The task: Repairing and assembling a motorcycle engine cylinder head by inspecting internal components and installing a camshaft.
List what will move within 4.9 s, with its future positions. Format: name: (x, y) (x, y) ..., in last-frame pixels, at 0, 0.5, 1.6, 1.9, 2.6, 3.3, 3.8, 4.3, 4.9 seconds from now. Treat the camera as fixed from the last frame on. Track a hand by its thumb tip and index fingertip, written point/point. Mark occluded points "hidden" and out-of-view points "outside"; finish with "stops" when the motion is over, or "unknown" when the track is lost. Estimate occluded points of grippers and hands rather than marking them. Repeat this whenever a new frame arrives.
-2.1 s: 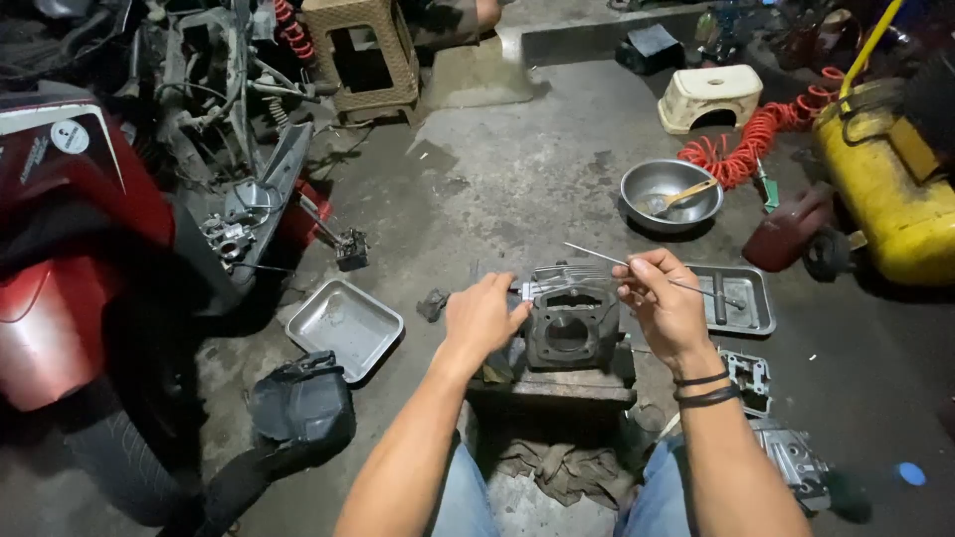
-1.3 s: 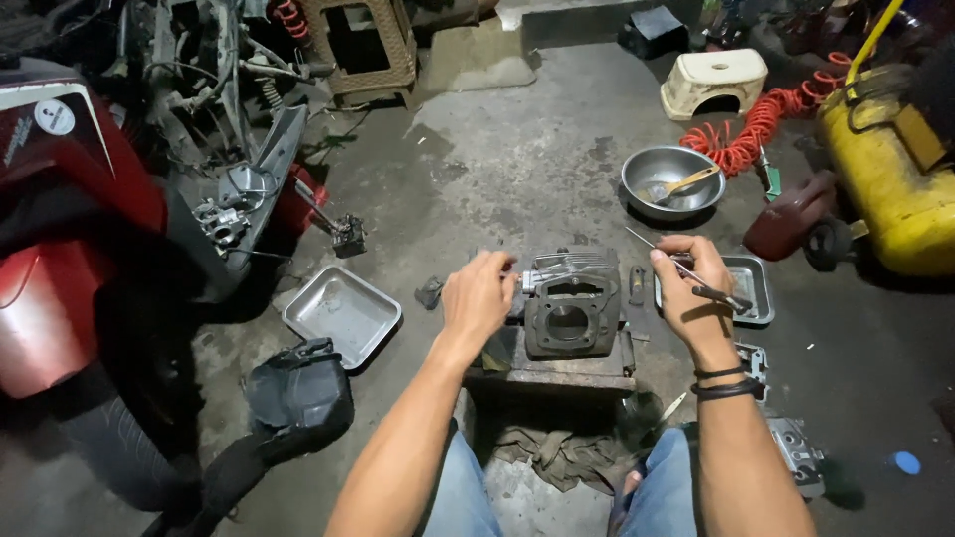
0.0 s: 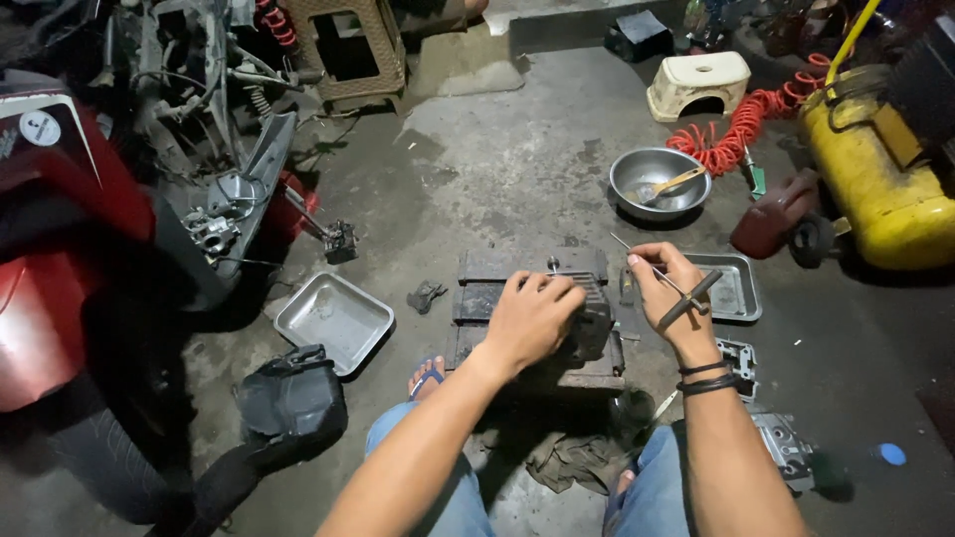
finned metal engine cylinder block: (569, 316) (566, 337) (572, 361) (570, 344) (569, 335) (568, 327) (557, 327) stops
T-handle tool with thin shaft: (666, 279) (644, 295) (617, 305) (617, 310) (638, 307) (636, 316) (618, 299) (624, 277) (597, 288)
left hand: (567, 311)/(576, 295) (575, 339)/(572, 342) (569, 388)/(581, 354) (564, 368)/(570, 328) (527, 336)/(532, 291) (578, 360)/(547, 337) (552, 354)/(526, 322) stops
right hand: (633, 259)/(632, 255) (610, 283)/(609, 270) (583, 298)/(579, 289) (586, 297)/(582, 304) (606, 294)/(606, 304) (600, 318)/(607, 317) (604, 310)/(610, 310) (602, 281)/(599, 285) (586, 289)/(590, 305)

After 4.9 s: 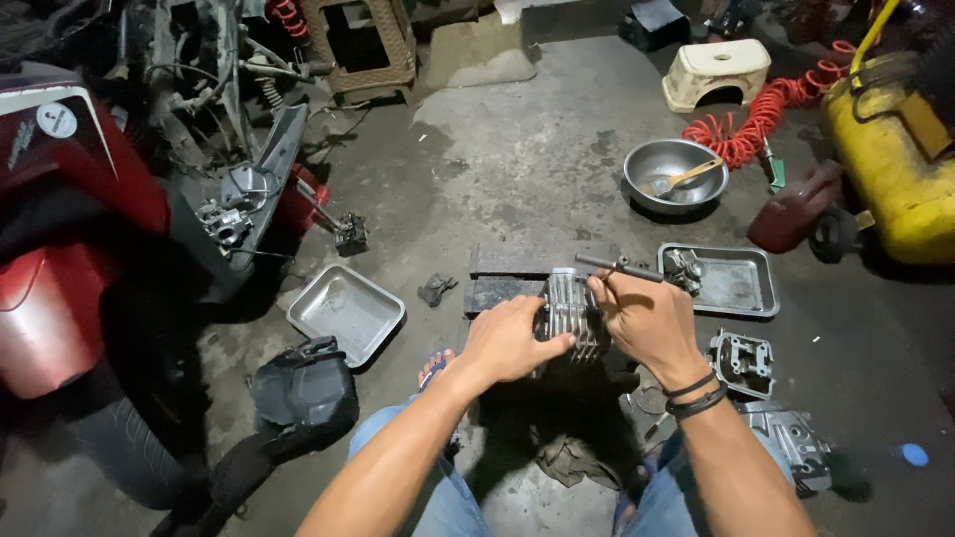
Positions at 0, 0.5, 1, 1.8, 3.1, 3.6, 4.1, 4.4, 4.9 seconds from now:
T-handle tool with thin shaft: (610, 276) (610, 279) (648, 257) (618, 274) (655, 267) (627, 276) stops
right hand: (599, 277)/(603, 294) (597, 275)/(605, 291) (615, 265)/(630, 293) (606, 274)/(611, 281) (635, 264)/(629, 291) (607, 281)/(614, 300) (609, 287)/(612, 300) stops

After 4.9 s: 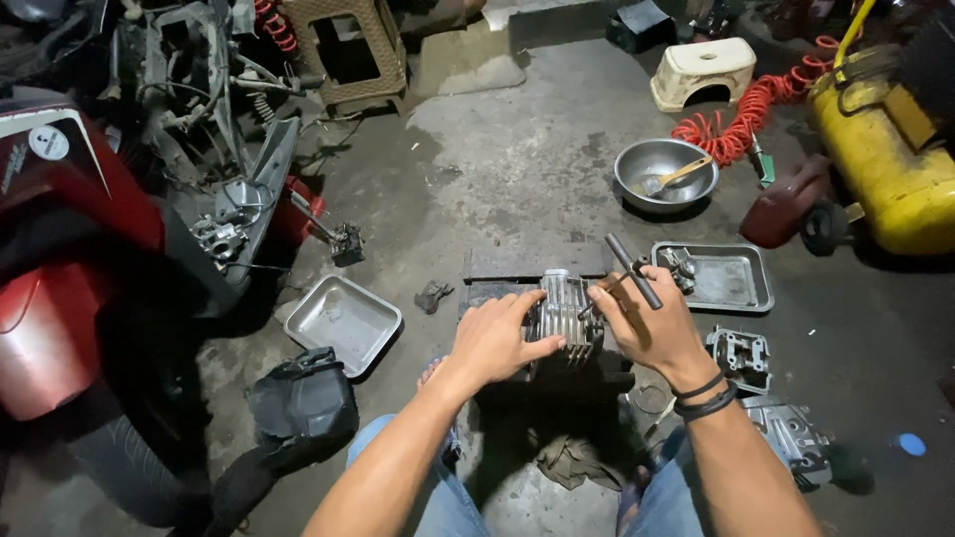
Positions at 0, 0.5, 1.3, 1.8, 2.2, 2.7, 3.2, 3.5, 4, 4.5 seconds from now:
T-handle tool with thin shaft: (618, 282) (617, 284) (628, 285) (633, 285) (630, 284) (651, 272) (620, 279) (613, 283) (709, 264) (677, 267)
left hand: (559, 339)/(537, 295) (559, 337)/(537, 294) (560, 339)/(538, 293) (559, 339)/(539, 293) (558, 339)/(538, 293) (559, 336)/(537, 293) (558, 336)/(538, 294) (556, 335)/(539, 293) (559, 331)/(549, 295) (572, 287)/(574, 277)
right hand: (596, 288)/(600, 297) (597, 291)/(602, 305) (602, 289)/(602, 299) (610, 288)/(601, 299) (612, 284)/(606, 297) (627, 278)/(621, 297) (593, 297)/(618, 325) (590, 301)/(609, 329) (666, 254)/(650, 260) (648, 257)/(636, 246)

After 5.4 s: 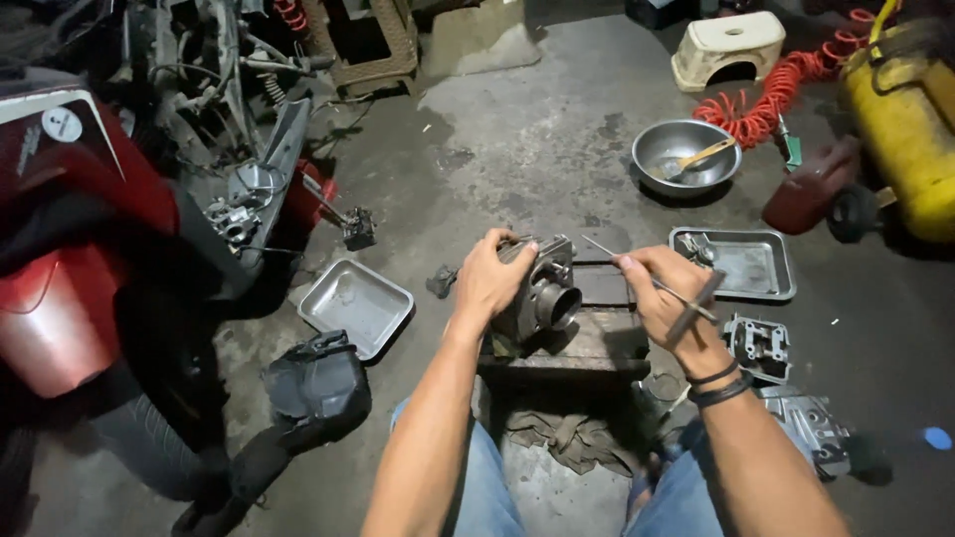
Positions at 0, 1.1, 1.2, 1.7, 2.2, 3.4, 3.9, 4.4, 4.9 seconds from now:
T-handle tool with thin shaft: (660, 285) (599, 325) (591, 333) (584, 339) (597, 342) (637, 316) (612, 320) (682, 290) (588, 306)
left hand: (536, 250)/(514, 245) (529, 239)/(497, 248) (527, 237)/(496, 247) (527, 238)/(495, 249) (516, 237)/(488, 251) (501, 240)/(480, 252) (508, 242)/(487, 254) (516, 247)/(491, 257) (522, 251)/(492, 261)
right hand: (627, 254)/(621, 265) (573, 295)/(568, 303) (566, 304)/(565, 316) (563, 314)/(566, 332) (566, 318)/(570, 330) (603, 295)/(609, 300) (588, 303)/(595, 314) (647, 258)/(629, 256) (557, 298)/(567, 266)

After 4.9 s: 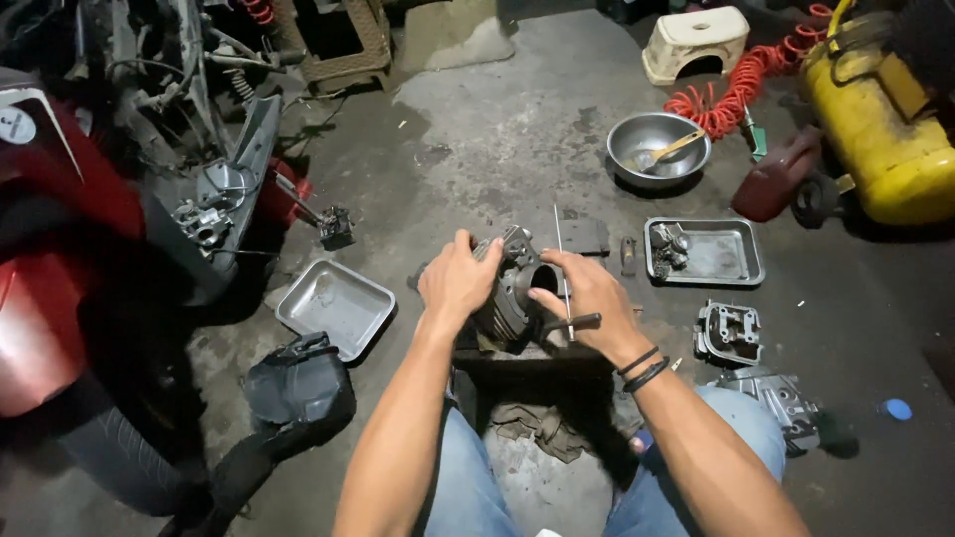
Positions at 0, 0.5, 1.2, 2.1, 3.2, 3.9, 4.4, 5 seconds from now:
finned metal engine cylinder block: (515, 289) (537, 281) (543, 289) (570, 298) (603, 312) (603, 318) (665, 308) outside
T-handle tool with thin shaft: (567, 295) (574, 298) (584, 291) (610, 299) (687, 327) (679, 332) (740, 345) outside
left hand: (500, 244)/(471, 254) (540, 291)/(513, 272) (551, 320)/(505, 264) (564, 354)/(547, 282) (585, 328)/(564, 291) (588, 339)/(549, 302) (613, 317)/(590, 303) outside/(872, 494)
right hand: (536, 288)/(545, 256) (539, 292)/(548, 255) (553, 278)/(563, 248) (582, 290)/(596, 261) (643, 323)/(654, 283) (633, 323)/(650, 294) (701, 299)/(721, 283) outside

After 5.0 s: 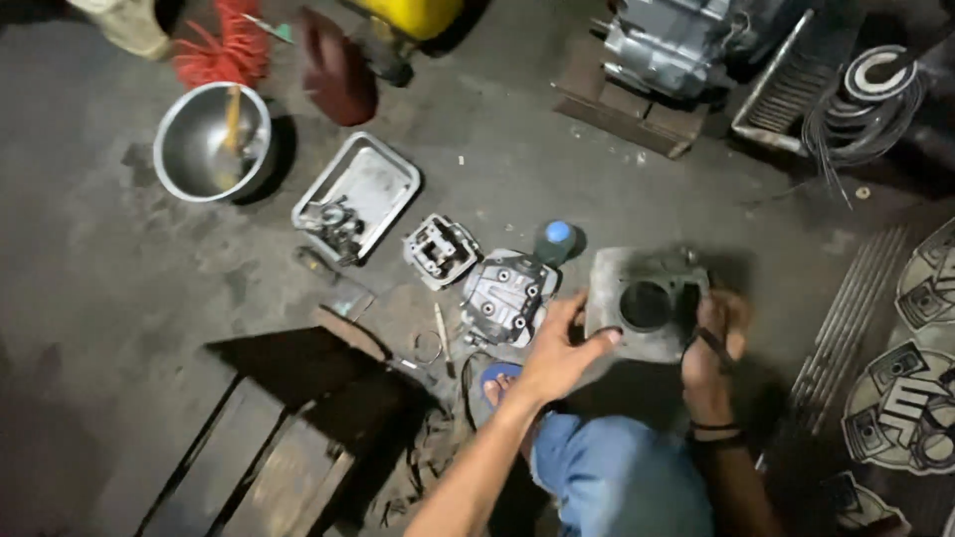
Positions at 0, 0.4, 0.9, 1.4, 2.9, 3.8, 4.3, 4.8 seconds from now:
finned metal engine cylinder block: (645, 304) (644, 316) (633, 306) (626, 295) stops
T-handle tool with thin shaft: (713, 340) (693, 348) (673, 356) (670, 304) hidden hidden hidden hidden
steel camshaft with bearings: (343, 246) (343, 246) (343, 246) (343, 246) (343, 246) (343, 246) (368, 218) (357, 207)
left hand: (619, 341)/(591, 295) (629, 334)/(607, 302) (614, 329)/(590, 303) (557, 371)/(554, 369) (374, 292)/(401, 234) (258, 331)/(233, 290) (229, 344)/(212, 320) (202, 395)/(182, 374)
right hand: (708, 301)/(712, 298) (693, 336)/(701, 336) (681, 324)/(691, 317) (649, 311)/(659, 299) (447, 233)/(429, 226) (364, 233)/(367, 217) (383, 241)/(383, 229) (372, 207)/(369, 186)

